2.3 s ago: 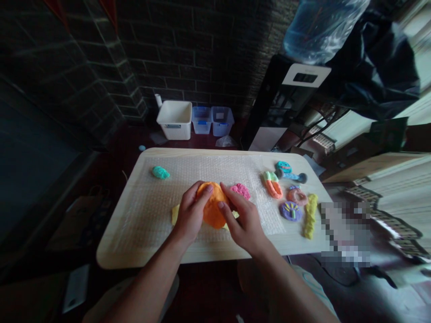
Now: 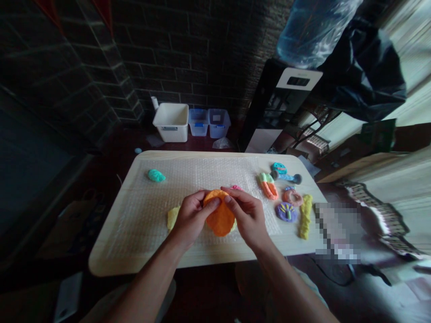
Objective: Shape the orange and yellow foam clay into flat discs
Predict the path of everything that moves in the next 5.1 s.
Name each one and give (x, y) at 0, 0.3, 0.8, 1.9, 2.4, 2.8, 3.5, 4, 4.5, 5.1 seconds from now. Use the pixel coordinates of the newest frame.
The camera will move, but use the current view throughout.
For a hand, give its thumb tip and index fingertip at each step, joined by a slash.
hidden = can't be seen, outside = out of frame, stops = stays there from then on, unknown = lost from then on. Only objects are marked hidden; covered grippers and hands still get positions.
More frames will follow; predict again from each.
orange foam clay disc: (220, 214) (217, 216) (215, 221) (210, 223) (214, 217) (213, 217) (213, 213) (212, 216) (215, 219) (213, 223)
left hand: (222, 198)/(223, 197) (222, 199)/(223, 198) (220, 202)/(220, 203) (213, 194)/(214, 198) (217, 195)/(217, 202) (215, 195)/(214, 205) (214, 192)/(216, 199) (216, 194)/(215, 202) (220, 198)/(220, 205) (221, 198)/(220, 204)
right hand: (225, 198)/(219, 190) (225, 202)/(217, 188) (221, 203)/(213, 192) (218, 207)/(208, 193) (221, 203)/(217, 186) (221, 206)/(214, 189) (219, 202)/(213, 194) (220, 205)/(214, 189) (220, 204)/(212, 195) (222, 209)/(212, 193)

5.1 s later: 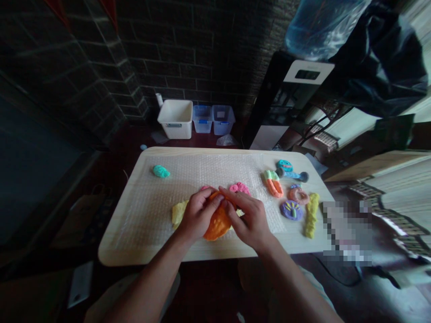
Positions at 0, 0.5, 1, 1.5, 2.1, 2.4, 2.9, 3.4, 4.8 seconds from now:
orange foam clay disc: (218, 219) (219, 215) (218, 216) (222, 215) (220, 214) (218, 215) (220, 218) (221, 209) (222, 215)
right hand: (226, 205)/(216, 189) (228, 201)/(220, 190) (223, 204)/(218, 188) (230, 194)/(220, 194) (227, 201)/(221, 188) (225, 204)/(219, 189) (224, 202)/(216, 191) (231, 197)/(223, 186) (228, 201)/(218, 194)

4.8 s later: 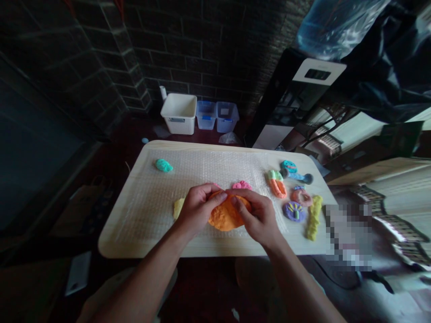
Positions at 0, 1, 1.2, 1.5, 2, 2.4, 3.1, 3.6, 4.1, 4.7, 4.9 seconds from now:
orange foam clay disc: (227, 213) (227, 213) (225, 213) (225, 209) (225, 206) (224, 206) (226, 201) (227, 204) (221, 208) (222, 212) (223, 213)
left hand: (231, 194)/(228, 198) (229, 197)/(234, 199) (228, 195)/(234, 198) (230, 194)/(231, 192) (229, 191)/(229, 192) (229, 190)/(228, 190) (231, 191)/(230, 188) (231, 194)/(231, 192) (229, 189)/(226, 193) (227, 190)/(226, 198) (227, 191)/(226, 199)
right hand: (234, 199)/(224, 191) (235, 202)/(226, 197) (234, 203)/(226, 196) (236, 200)/(228, 195) (235, 200)/(228, 190) (232, 202)/(227, 184) (235, 195)/(233, 183) (233, 195)/(231, 183) (229, 201)/(225, 185) (229, 200)/(221, 187) (229, 200)/(222, 187)

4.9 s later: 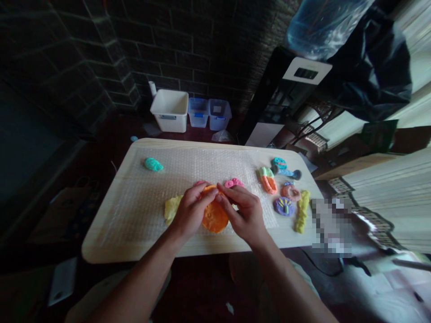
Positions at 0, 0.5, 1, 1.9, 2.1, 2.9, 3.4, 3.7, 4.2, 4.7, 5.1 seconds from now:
left hand: (218, 189)/(217, 197) (218, 187)/(218, 199) (217, 187)/(218, 199) (222, 192)/(221, 205) (223, 192)/(223, 202) (222, 192)/(225, 195) (223, 197)/(226, 201) (222, 197)/(223, 203) (223, 200)/(225, 203) (223, 196)/(223, 203) (218, 190)/(220, 194)
right hand: (220, 198)/(213, 185) (221, 196)/(215, 185) (224, 195)/(219, 182) (223, 197)/(216, 188) (225, 195)/(217, 190) (228, 192)/(222, 189) (223, 198)/(216, 193) (224, 198)/(215, 192) (225, 198)/(215, 190) (227, 198)/(215, 189) (223, 197)/(217, 188)

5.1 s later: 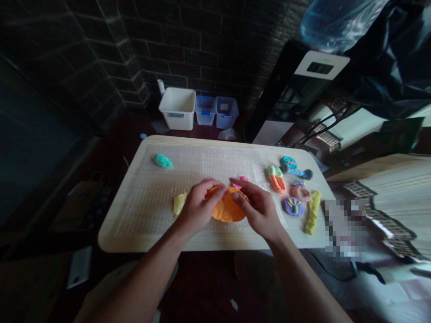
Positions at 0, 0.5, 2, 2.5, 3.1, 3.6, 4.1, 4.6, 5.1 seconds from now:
orange foam clay disc: (228, 205) (225, 194) (235, 181) (232, 181) (230, 180) (230, 183) (231, 182) (233, 186) (234, 202)
left hand: (227, 188)/(228, 191) (229, 189)/(226, 185) (228, 192)/(225, 189) (236, 200)/(230, 190) (236, 201)/(229, 194) (233, 196)/(229, 190) (235, 198)/(231, 191) (233, 192)/(230, 188) (235, 195)/(232, 191)
right hand: (232, 195)/(226, 185) (235, 189)/(232, 189) (240, 198)/(238, 198) (235, 198)/(235, 198) (233, 205)/(233, 202) (234, 203)/(237, 204) (240, 200)/(238, 197) (243, 195)/(241, 194) (239, 199)/(238, 197)

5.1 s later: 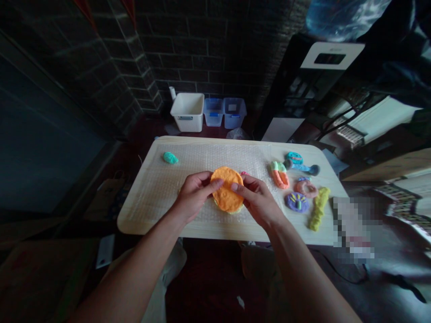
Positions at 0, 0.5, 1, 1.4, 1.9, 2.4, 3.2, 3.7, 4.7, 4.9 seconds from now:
orange foam clay disc: (227, 189) (233, 196) (232, 171) (222, 176) (228, 171) (228, 188) (230, 190) (244, 191) (249, 188) (239, 190)
pale yellow foam clay disc: (232, 211) (232, 211) (232, 211) (232, 211) (232, 211) (232, 211) (232, 211) (225, 199) (227, 189) (222, 194)
left hand: (227, 182)/(227, 181) (231, 184)/(231, 181) (224, 177)/(221, 172) (227, 181)/(224, 170) (227, 181)/(226, 178) (227, 183)/(226, 181) (225, 179)/(224, 171) (219, 195)/(214, 191) (226, 179)/(225, 182) (225, 180)/(234, 180)
right hand: (230, 186)/(231, 186) (234, 179)/(233, 183) (230, 184)/(231, 177) (227, 188)/(230, 185) (233, 185)/(233, 187) (233, 184)/(230, 185) (243, 192)/(231, 186) (241, 205)/(244, 185) (241, 202)/(248, 180) (237, 204)/(240, 182)

